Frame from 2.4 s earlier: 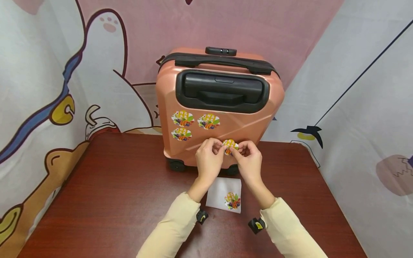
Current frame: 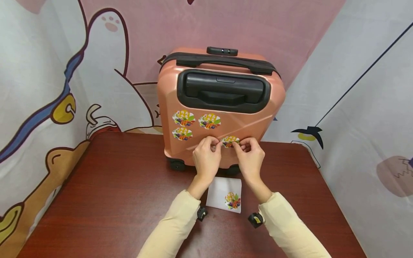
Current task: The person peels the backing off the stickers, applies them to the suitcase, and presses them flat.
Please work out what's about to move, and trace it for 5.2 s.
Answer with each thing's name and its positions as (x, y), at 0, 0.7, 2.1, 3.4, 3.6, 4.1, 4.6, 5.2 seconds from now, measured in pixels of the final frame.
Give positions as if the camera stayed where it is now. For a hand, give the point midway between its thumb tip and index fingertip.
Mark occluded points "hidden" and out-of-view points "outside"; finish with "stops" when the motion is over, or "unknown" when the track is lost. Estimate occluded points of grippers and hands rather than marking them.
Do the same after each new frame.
right hand: (242, 143) (243, 148) (234, 149) (238, 144) (239, 142) (240, 148) (243, 145) (246, 145)

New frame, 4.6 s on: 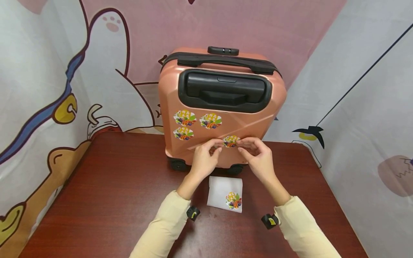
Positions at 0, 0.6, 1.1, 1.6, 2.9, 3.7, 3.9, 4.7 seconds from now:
left hand: (228, 145) (227, 145) (227, 147) (224, 161) (214, 186) (215, 189) stops
right hand: (244, 145) (247, 144) (249, 148) (247, 162) (247, 194) stops

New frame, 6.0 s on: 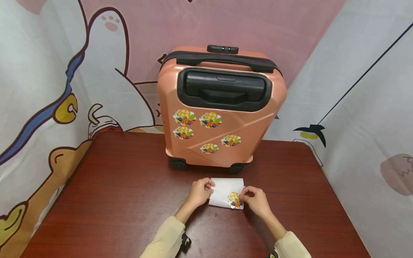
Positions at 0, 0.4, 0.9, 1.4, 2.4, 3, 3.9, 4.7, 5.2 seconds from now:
colorful fruit sticker: (236, 200) (236, 201) (237, 201) (239, 201) (235, 188) (228, 184) (230, 167) (232, 159) (231, 157)
left hand: (218, 189) (218, 191) (217, 192) (216, 194) (217, 187) (225, 183) (228, 168) (232, 159) (231, 156)
right hand: (245, 197) (245, 197) (246, 198) (249, 198) (245, 187) (239, 182) (242, 168) (241, 161) (240, 158)

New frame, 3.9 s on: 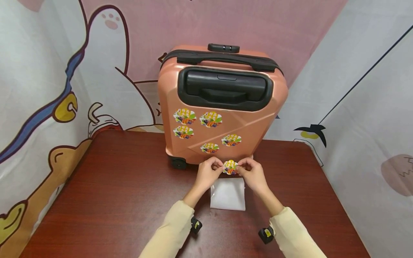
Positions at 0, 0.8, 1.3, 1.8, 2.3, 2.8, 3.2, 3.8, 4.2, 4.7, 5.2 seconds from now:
colorful fruit sticker: (230, 167) (232, 159) (232, 156) (232, 153) stops
left hand: (228, 167) (232, 158) (231, 156) (231, 154) (231, 153) (230, 154) (228, 153) (225, 154) (228, 157) stops
right hand: (242, 167) (241, 161) (240, 158) (240, 155) (240, 155) (240, 154) (243, 155) (247, 156) (238, 160) (235, 158) (236, 156)

